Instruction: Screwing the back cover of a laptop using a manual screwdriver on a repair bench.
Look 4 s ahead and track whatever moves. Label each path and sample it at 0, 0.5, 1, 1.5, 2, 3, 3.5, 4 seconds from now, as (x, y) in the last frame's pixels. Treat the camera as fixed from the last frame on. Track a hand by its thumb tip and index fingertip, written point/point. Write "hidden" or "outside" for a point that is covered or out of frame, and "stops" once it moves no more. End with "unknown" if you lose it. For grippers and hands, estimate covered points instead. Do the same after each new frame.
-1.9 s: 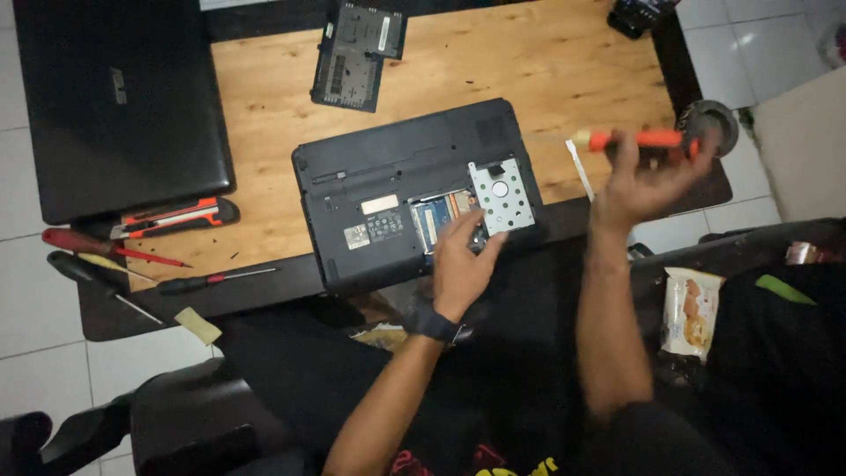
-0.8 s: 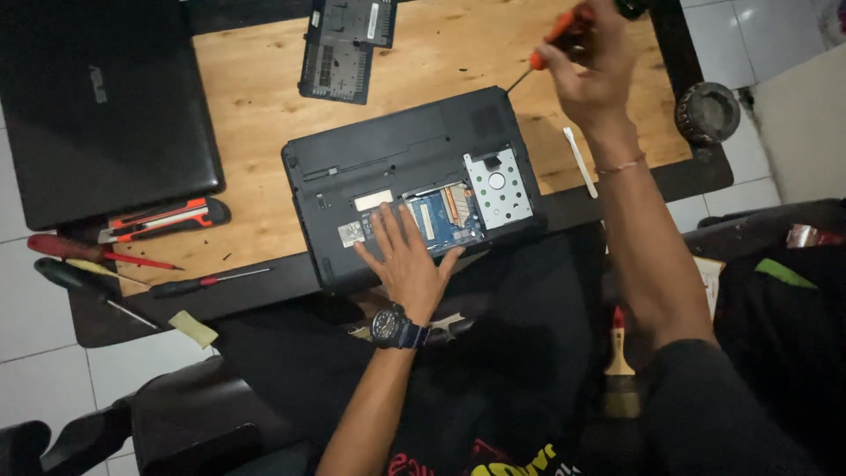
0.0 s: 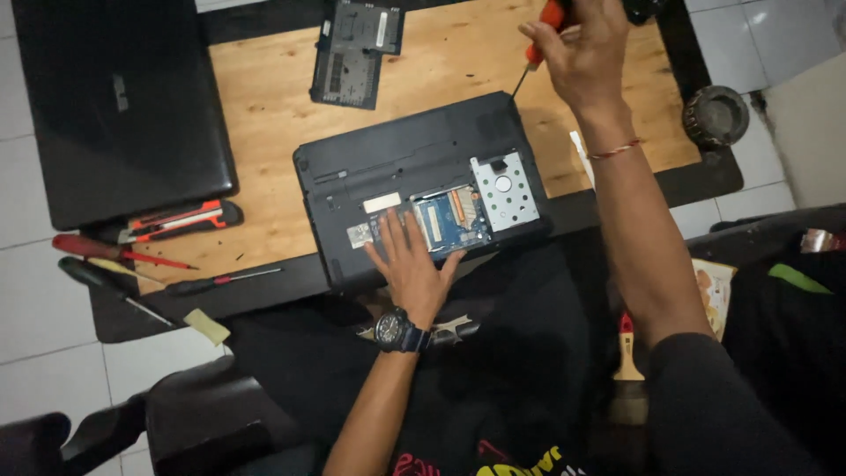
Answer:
orange and black screwdriver: (543, 34) (548, 38) (552, 41) (545, 43) (546, 49) (571, 58) (567, 56) (563, 54)
left hand: (461, 252)/(408, 212) (436, 265)/(393, 228) (438, 267)/(394, 229) (437, 266)/(393, 230) (437, 266)/(394, 230) (443, 273)/(408, 244) (436, 266)/(411, 243) (440, 267)/(410, 246)

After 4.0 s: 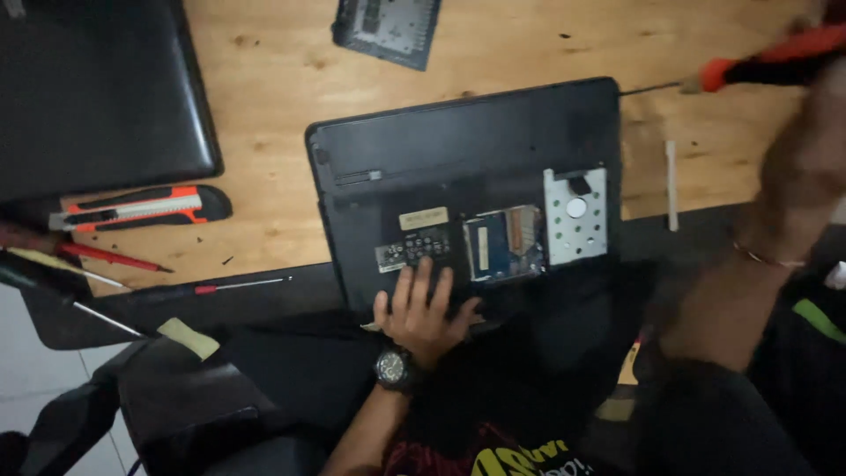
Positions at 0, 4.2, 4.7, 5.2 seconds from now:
orange and black screwdriver: (743, 71) (761, 105) (766, 105) (814, 152)
right hand: outside/(824, 27) (803, 59)/(764, 94) (836, 56)/(770, 87) unknown

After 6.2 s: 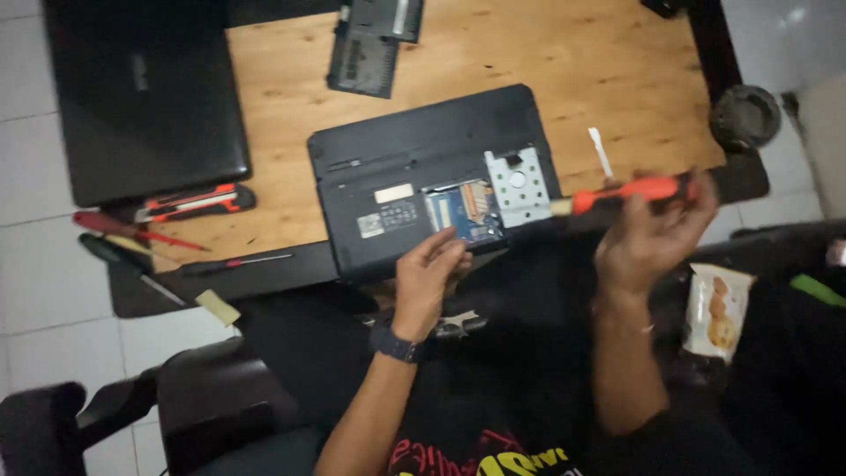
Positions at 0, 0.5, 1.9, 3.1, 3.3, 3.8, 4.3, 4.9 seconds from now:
orange and black screwdriver: (601, 198) (564, 229) (543, 232) (434, 169) (406, 163) (422, 157) (414, 148) (419, 160)
left hand: (460, 249)/(456, 230) (439, 261)/(440, 252) (439, 245)/(437, 239) (360, 248)/(326, 233) (367, 237)/(318, 223) stops
right hand: (639, 189)/(699, 177) (595, 224)/(650, 208) (549, 242)/(629, 207) (429, 190)/(428, 144) (395, 175)/(382, 139) (396, 159)/(391, 126) (402, 165)/(396, 125) (410, 162)/(402, 129)

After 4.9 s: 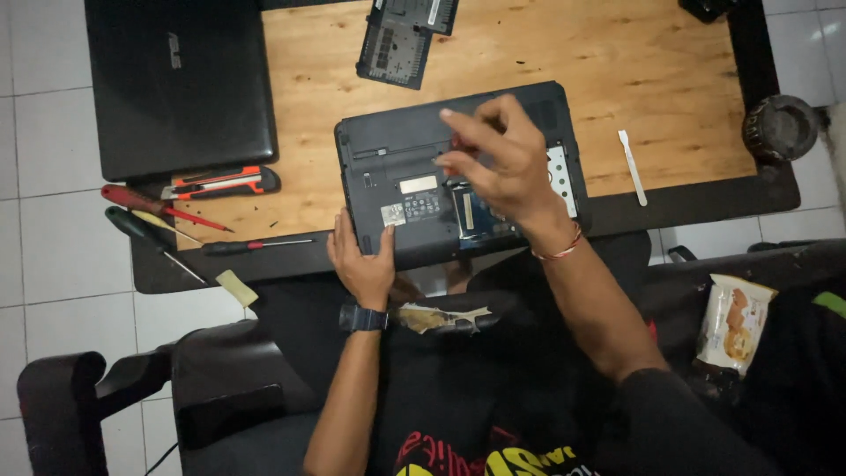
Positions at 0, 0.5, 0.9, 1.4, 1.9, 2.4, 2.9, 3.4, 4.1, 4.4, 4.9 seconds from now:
orange and black screwdriver: (456, 148) (453, 150) (595, 134) (664, 104) (681, 124) stops
black laptop back cover panel: (404, 33) (404, 33) (404, 33) (404, 33) (409, 20) (485, 232) (516, 215) (521, 195) (532, 217) (533, 212) (533, 207)
left hand: (392, 228)/(342, 210) (394, 228)/(344, 210) (389, 229)/(344, 211) (387, 185)/(341, 165) (390, 61)/(359, 56) (420, 241)/(415, 234) (427, 219)/(453, 239) (468, 224)/(457, 210) (474, 243)/(463, 235) (474, 241)/(465, 225) (482, 218)/(482, 193)
right hand: (449, 149)/(445, 115) (445, 163)/(440, 124) (582, 117)/(633, 78) (652, 101)/(673, 87) (594, 287)/(621, 266) (515, 252)/(548, 211) (575, 203)/(583, 180) (556, 157)/(558, 127) (569, 197)/(588, 179) (585, 183)/(587, 187) (585, 185)/(612, 164)

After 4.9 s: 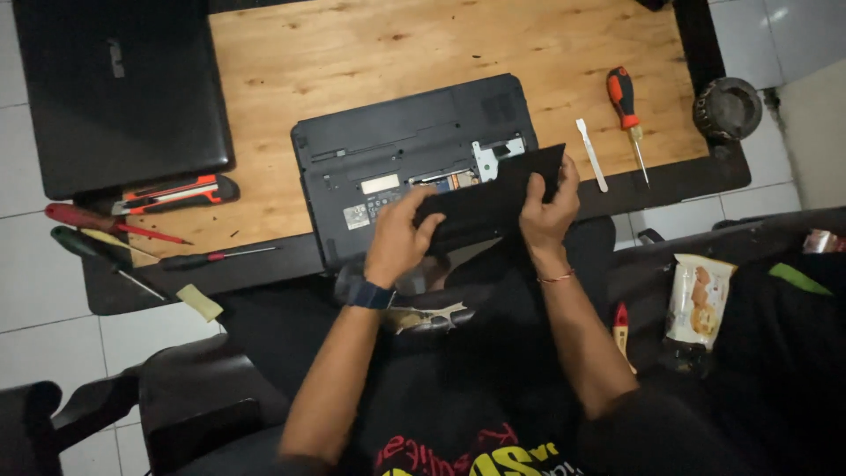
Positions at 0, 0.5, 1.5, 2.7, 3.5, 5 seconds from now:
orange and black screwdriver: (628, 114) (628, 114) (628, 114) (628, 114) (628, 114) (600, 88)
black laptop back cover panel: (489, 202) (484, 196) (477, 184) (486, 185) (474, 184) (474, 184)
left hand: (440, 217)/(438, 191) (438, 210)/(429, 180) (461, 252)/(443, 186) (469, 246)/(465, 192) (452, 262)/(448, 215) (545, 183)/(515, 135)
right hand: (538, 177)/(562, 155) (527, 181)/(555, 153) (497, 133)/(524, 129) (519, 151)/(535, 155) (573, 151)/(585, 143) (594, 85)/(667, 37)

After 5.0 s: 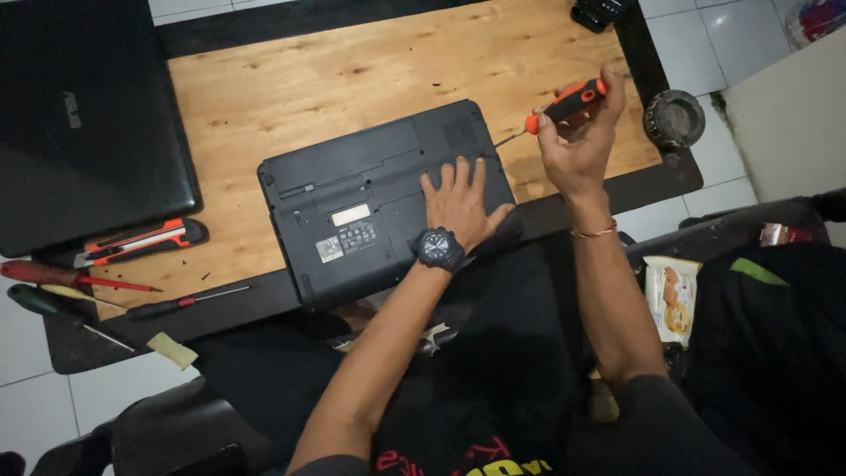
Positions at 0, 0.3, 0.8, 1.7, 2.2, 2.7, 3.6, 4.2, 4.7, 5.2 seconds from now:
orange and black screwdriver: (549, 116) (545, 122) (556, 106) (541, 114) (539, 116) (517, 101) (516, 112) (517, 105) (519, 107) (510, 113)
left hand: (510, 204)/(479, 160) (510, 204)/(478, 159) (510, 206)/(479, 158) (510, 205)/(479, 159) (510, 205)/(479, 158) (510, 205)/(476, 162) (509, 205)/(476, 163) (507, 206)/(475, 168) (498, 218)/(472, 182) (498, 217)/(472, 182)
right hand: (544, 113)/(601, 70) (535, 121)/(595, 81) (555, 94)/(622, 54) (536, 108)/(593, 71) (535, 112)/(590, 75) (503, 95)/(536, 49) (526, 81)/(529, 45) (529, 80)/(534, 43) (531, 82)/(532, 52) (528, 86)/(532, 51)

